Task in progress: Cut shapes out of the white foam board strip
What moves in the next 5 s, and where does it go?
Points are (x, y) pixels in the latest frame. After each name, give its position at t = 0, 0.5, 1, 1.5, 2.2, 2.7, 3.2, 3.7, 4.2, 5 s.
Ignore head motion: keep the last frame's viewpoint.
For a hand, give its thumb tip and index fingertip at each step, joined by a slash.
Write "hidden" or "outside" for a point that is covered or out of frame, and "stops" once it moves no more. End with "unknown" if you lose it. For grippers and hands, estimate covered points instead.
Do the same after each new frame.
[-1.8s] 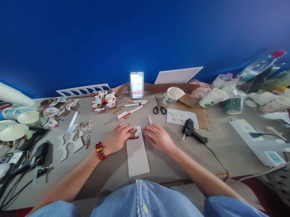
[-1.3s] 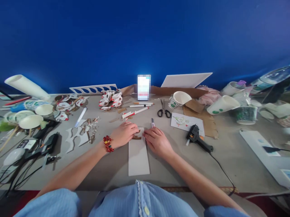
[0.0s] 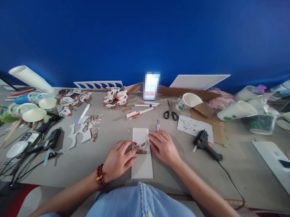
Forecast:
right hand: (152, 143)/(147, 137) (149, 145)/(145, 139) (149, 144)/(146, 140) (148, 145)/(146, 141) (148, 145)/(145, 141) (148, 145)/(145, 142) (148, 145)/(145, 142) (147, 146)/(145, 142) (148, 145)/(145, 143) (144, 149)/(145, 144)

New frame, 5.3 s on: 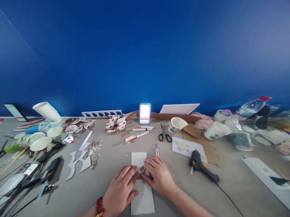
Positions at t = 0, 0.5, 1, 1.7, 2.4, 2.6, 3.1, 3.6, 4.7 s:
lilac craft knife: (157, 151) (157, 151) (157, 151) (157, 151) (157, 151) (157, 164) (165, 167) (150, 146) (147, 151)
left hand: (135, 188)/(140, 173) (142, 191)/(143, 173) (145, 190)/(144, 174) (145, 190)/(145, 174) (143, 187)/(144, 173) (143, 186)/(145, 172) (145, 193)/(144, 175) (146, 199)/(144, 175) (147, 198)/(143, 174)
right hand: (143, 175)/(143, 169) (145, 177)/(143, 170) (144, 176)/(142, 169) (172, 187)/(172, 188) (148, 179)/(144, 183) (157, 157)/(158, 151) (160, 153)/(157, 154) (141, 150)/(142, 153) (137, 153)/(137, 158)

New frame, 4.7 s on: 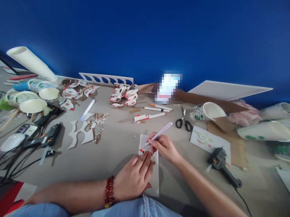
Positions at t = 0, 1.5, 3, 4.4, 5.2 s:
lilac craft knife: (158, 134) (162, 137) (179, 151) (175, 140) (180, 142)
left hand: (153, 186)/(152, 161) (153, 185)/(152, 161) (153, 183)/(153, 159) (154, 180)/(153, 158) (153, 180)/(153, 159)
right hand: (149, 140)/(148, 145) (152, 141)/(150, 145) (163, 148)/(158, 148) (162, 143)/(160, 144) (164, 144)/(161, 143)

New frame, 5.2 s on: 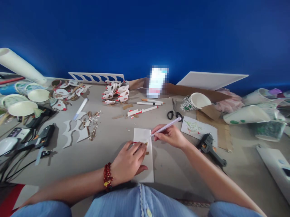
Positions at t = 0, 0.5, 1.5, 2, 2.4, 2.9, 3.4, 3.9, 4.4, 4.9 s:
lilac craft knife: (165, 127) (163, 128) (172, 161) (154, 167) (151, 169) (150, 170) (148, 171) (151, 174) (154, 165) (156, 161)
left hand: (148, 168)/(147, 150) (148, 168)/(147, 149) (134, 143)/(151, 136) (138, 142)/(150, 137) (138, 142)/(149, 139) (138, 142)/(148, 140) (137, 142)/(149, 141) (136, 142)/(148, 142) (139, 143)/(146, 144) (138, 144)/(145, 144)
right hand: (155, 134)/(153, 134) (153, 135)/(151, 136) (156, 156)/(153, 156) (143, 158)/(138, 156) (142, 156)/(138, 154) (141, 156)/(137, 155) (140, 156)/(137, 156) (143, 158)/(139, 157) (144, 156)/(141, 156) (144, 156)/(141, 156)

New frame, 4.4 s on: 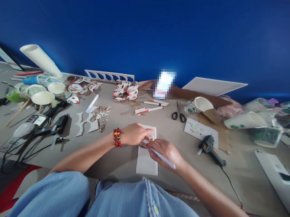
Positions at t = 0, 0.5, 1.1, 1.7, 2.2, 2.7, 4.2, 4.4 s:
lilac craft knife: (160, 156) (162, 153) (161, 150) (158, 150) (176, 142) (176, 139) (171, 139) (172, 138)
left hand: (146, 136)/(152, 138) (145, 138)/(152, 138) (145, 138)/(152, 136) (146, 138)/(152, 136) (142, 135)/(153, 136) (145, 141)/(152, 144) stops
right hand: (151, 148)/(148, 148) (151, 148)/(148, 149) (151, 148)/(148, 148) (149, 147)/(148, 147) (162, 143)/(157, 142) (163, 140)/(162, 144) (159, 139)/(158, 143) (160, 138)/(158, 143)

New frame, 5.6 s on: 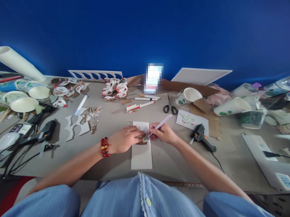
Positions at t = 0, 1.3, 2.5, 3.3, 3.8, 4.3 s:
lilac craft knife: (159, 126) (159, 123) (152, 117) (159, 104) (167, 134) (163, 138)
right hand: (150, 130)/(150, 134) (152, 129)/(153, 131) (147, 124)/(148, 126) (151, 112)/(153, 114) (156, 130)/(152, 124) (154, 132)/(149, 127)

